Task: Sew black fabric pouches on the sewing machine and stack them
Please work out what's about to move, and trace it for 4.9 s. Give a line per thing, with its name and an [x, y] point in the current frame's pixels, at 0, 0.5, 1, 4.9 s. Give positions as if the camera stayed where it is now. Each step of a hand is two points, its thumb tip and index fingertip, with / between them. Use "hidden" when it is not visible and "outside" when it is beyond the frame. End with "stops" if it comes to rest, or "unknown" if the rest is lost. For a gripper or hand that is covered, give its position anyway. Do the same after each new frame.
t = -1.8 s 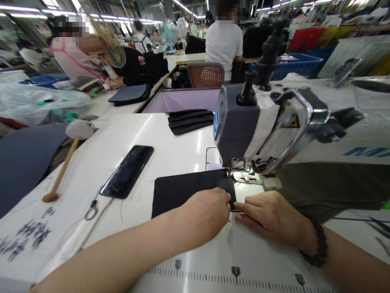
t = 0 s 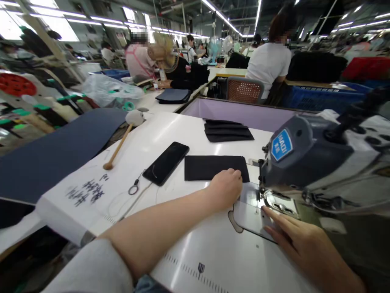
black fabric pouch: [216, 168] [221, 148] stops
black fabric piece with olive backing: hidden hidden outside [223, 268]
left hand: [238, 185]/[237, 185] [237, 182]/[244, 171] [250, 254]/[269, 260] outside
right hand: [271, 228]/[263, 211] [272, 229]/[264, 214] [356, 254]/[350, 255] outside

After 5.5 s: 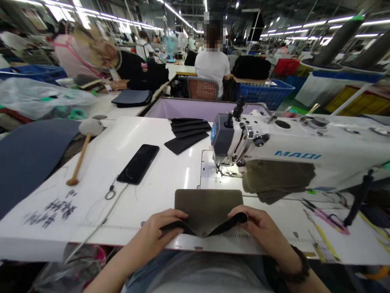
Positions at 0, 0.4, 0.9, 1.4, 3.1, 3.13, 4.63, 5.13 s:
black fabric piece with olive backing: [208, 218] [208, 206] [210, 199] [211, 199] [212, 199] [212, 199] [205, 195] [205, 195]
left hand: [178, 229]/[185, 220] [180, 207]/[185, 206] [177, 202]/[176, 180] [179, 199]/[184, 192] [179, 197]/[184, 190] [179, 197]/[184, 190] [182, 191]/[183, 188] [182, 190]/[183, 188]
right hand: [238, 218]/[235, 219] [238, 211]/[232, 209] [235, 206]/[234, 207] [234, 207]/[231, 199] [234, 211]/[233, 198] [234, 211]/[233, 198] [233, 200]/[230, 193] [233, 200]/[232, 193]

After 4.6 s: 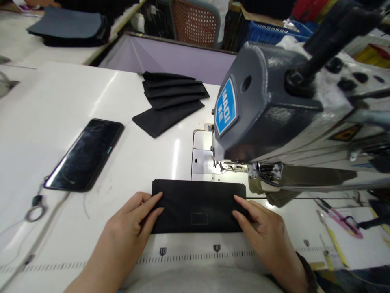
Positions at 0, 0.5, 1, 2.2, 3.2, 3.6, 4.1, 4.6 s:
black fabric piece with olive backing: [199, 206] [199, 206] [199, 206] [201, 208] [200, 206] [201, 210] [200, 173] [203, 162]
left hand: [162, 207]/[165, 195] [161, 207]/[165, 194] [162, 207]/[165, 194] [176, 214]/[183, 201] [190, 222]/[182, 187] [166, 231]/[179, 209] [198, 175]/[199, 163] [213, 199]/[209, 176]
right hand: [237, 210]/[233, 196] [238, 210]/[235, 197] [238, 209]/[234, 199] [213, 225]/[212, 202] [205, 226]/[198, 200] [206, 227]/[201, 200] unknown

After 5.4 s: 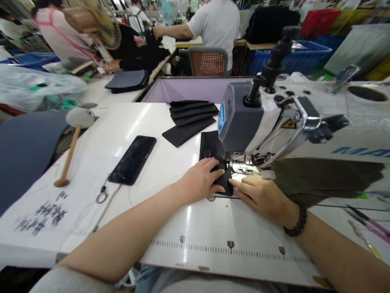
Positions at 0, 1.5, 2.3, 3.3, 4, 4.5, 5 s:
black fabric piece with olive backing: [216, 164] [215, 159] [214, 144] [193, 161] [194, 181] [196, 168] [194, 156]
left hand: [226, 190]/[224, 172] [224, 191]/[223, 190] [223, 176]/[224, 174] [225, 191]/[218, 186] [224, 205]/[226, 205] [223, 191]/[225, 186] [221, 173]/[223, 173]
right hand: [236, 191]/[230, 182] [236, 197]/[232, 192] [233, 185]/[228, 175] [235, 185]/[230, 175] [233, 205]/[234, 205] [235, 191]/[231, 186] [235, 189]/[230, 181]

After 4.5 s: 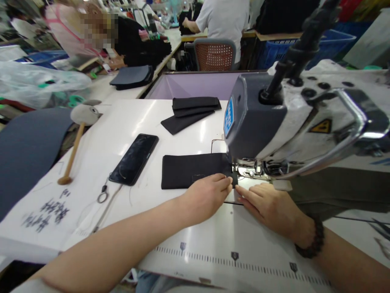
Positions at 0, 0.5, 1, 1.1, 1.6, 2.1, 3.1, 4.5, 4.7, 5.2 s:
black fabric piece with olive backing: [199, 170] [197, 157] [195, 156] [196, 157] [211, 184] [217, 174] [220, 165] stops
left hand: [227, 196]/[230, 191] [226, 177]/[228, 176] [220, 173]/[227, 165] [209, 170]/[218, 160] [180, 170]/[181, 146] [227, 198]/[227, 180] [218, 204]/[228, 174] [215, 189]/[233, 178] [211, 190]/[233, 181] [212, 194]/[232, 186]
right hand: [241, 198]/[237, 191] [241, 194]/[235, 185] [241, 193]/[237, 186] [242, 194]/[237, 187] [242, 195]/[237, 187] [241, 203]/[236, 193] [242, 217]/[238, 206] [236, 208]/[239, 194] [236, 207]/[240, 196] [235, 207]/[246, 204]

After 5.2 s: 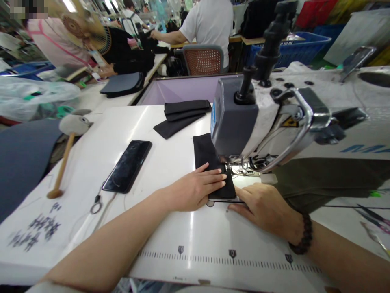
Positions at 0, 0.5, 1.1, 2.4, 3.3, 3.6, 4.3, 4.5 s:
left hand: [207, 194]/[226, 185] [205, 189]/[225, 181] [205, 186]/[224, 181] [217, 191]/[223, 189] [219, 193]/[223, 192] [220, 193]/[226, 188] [221, 190]/[223, 189] [222, 187]/[223, 189]
right hand: [231, 205]/[241, 201] [230, 204]/[237, 198] [229, 202]/[237, 197] [235, 203]/[232, 199] [235, 203]/[231, 194] [235, 203]/[232, 194] [231, 213]/[227, 199] [229, 217]/[224, 200]

